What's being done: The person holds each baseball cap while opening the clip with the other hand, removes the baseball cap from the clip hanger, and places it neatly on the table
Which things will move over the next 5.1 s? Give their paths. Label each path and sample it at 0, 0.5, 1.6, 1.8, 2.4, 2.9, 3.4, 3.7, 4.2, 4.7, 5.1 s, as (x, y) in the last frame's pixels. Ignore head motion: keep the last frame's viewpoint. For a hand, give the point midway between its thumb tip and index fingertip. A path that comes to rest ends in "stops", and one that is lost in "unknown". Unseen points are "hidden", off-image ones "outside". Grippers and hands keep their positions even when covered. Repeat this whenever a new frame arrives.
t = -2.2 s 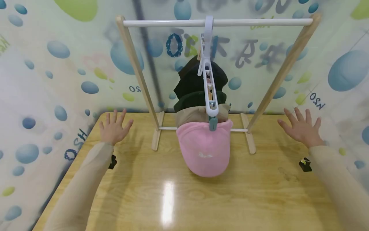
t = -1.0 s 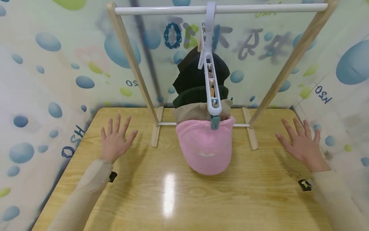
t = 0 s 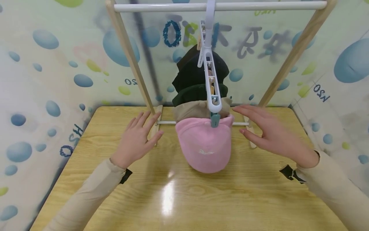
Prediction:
pink baseball cap: (205, 144) (205, 144) (205, 147) (204, 147) (201, 149) (201, 152) (188, 167) (183, 164) (169, 160) (157, 154) (155, 150)
left hand: (158, 123) (176, 125) (202, 128) (198, 133) (197, 135) (196, 141) (187, 154) (180, 153) (163, 147) (149, 140) (150, 137)
right hand: (235, 120) (220, 118) (204, 116) (204, 119) (208, 119) (213, 116) (219, 113) (221, 117) (221, 125) (218, 125) (218, 125)

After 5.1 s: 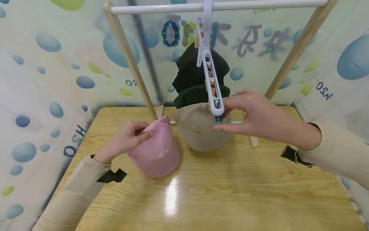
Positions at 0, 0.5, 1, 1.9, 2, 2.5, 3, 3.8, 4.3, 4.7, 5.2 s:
pink baseball cap: (155, 150) (154, 148) (154, 147) (150, 153) (150, 154) (151, 158) stops
white clip hanger: (209, 67) (209, 67) (209, 66) (209, 67) (209, 67) (209, 68) (210, 67) (210, 66) (212, 65) (215, 64) (218, 62)
left hand: (149, 137) (149, 136) (148, 133) (128, 134) (127, 136) (125, 143) (124, 147) (129, 133) (140, 131) (142, 131) (143, 132)
right hand: (214, 125) (215, 124) (214, 124) (214, 123) (214, 123) (214, 122) (215, 123) (215, 118) (216, 114) (223, 112) (235, 100)

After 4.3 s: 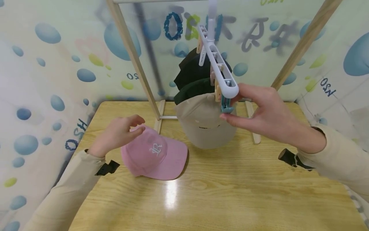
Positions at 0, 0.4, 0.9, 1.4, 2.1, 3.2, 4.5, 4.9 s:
beige baseball cap: (206, 121) (206, 121) (206, 121) (206, 121) (206, 121) (203, 123) (200, 129) (197, 134)
left hand: (141, 126) (144, 127) (145, 128) (146, 130) (149, 128) (187, 107) (195, 121) (189, 128)
right hand: (220, 110) (228, 108) (240, 96) (229, 83) (219, 87) (210, 89) (209, 91) (211, 93)

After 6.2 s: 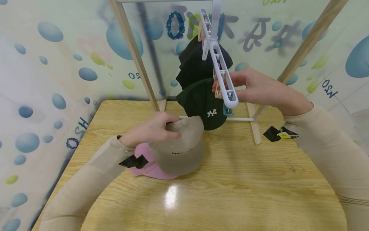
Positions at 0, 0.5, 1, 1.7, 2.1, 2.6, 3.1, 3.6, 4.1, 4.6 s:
beige baseball cap: (178, 148) (172, 148) (172, 146) (171, 149) (171, 150) (169, 152) stops
left hand: (172, 134) (167, 132) (167, 130) (156, 132) (151, 134) (142, 139) (137, 140) (133, 135) (142, 128) (158, 116)

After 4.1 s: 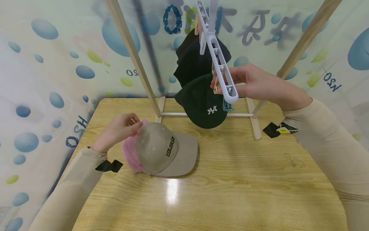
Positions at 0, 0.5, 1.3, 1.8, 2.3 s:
left hand: (138, 125) (155, 112) (190, 87) stops
right hand: (213, 89) (213, 89) (211, 86) (215, 81) (225, 79)

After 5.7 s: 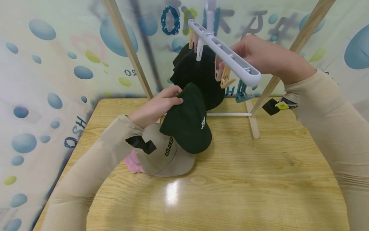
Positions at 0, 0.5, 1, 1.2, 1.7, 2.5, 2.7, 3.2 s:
dark green baseball cap: (189, 120) (179, 129) (177, 140) (181, 144) (182, 149) stops
white clip hanger: (221, 51) (221, 53) (221, 52) (221, 53) (221, 53) (221, 52) (223, 49) (235, 40)
left hand: (179, 100) (169, 108) (170, 118) (168, 125) (158, 135) (155, 129) stops
right hand: (217, 69) (216, 69) (216, 70) (216, 69) (216, 71) (214, 70) (217, 69) (225, 57)

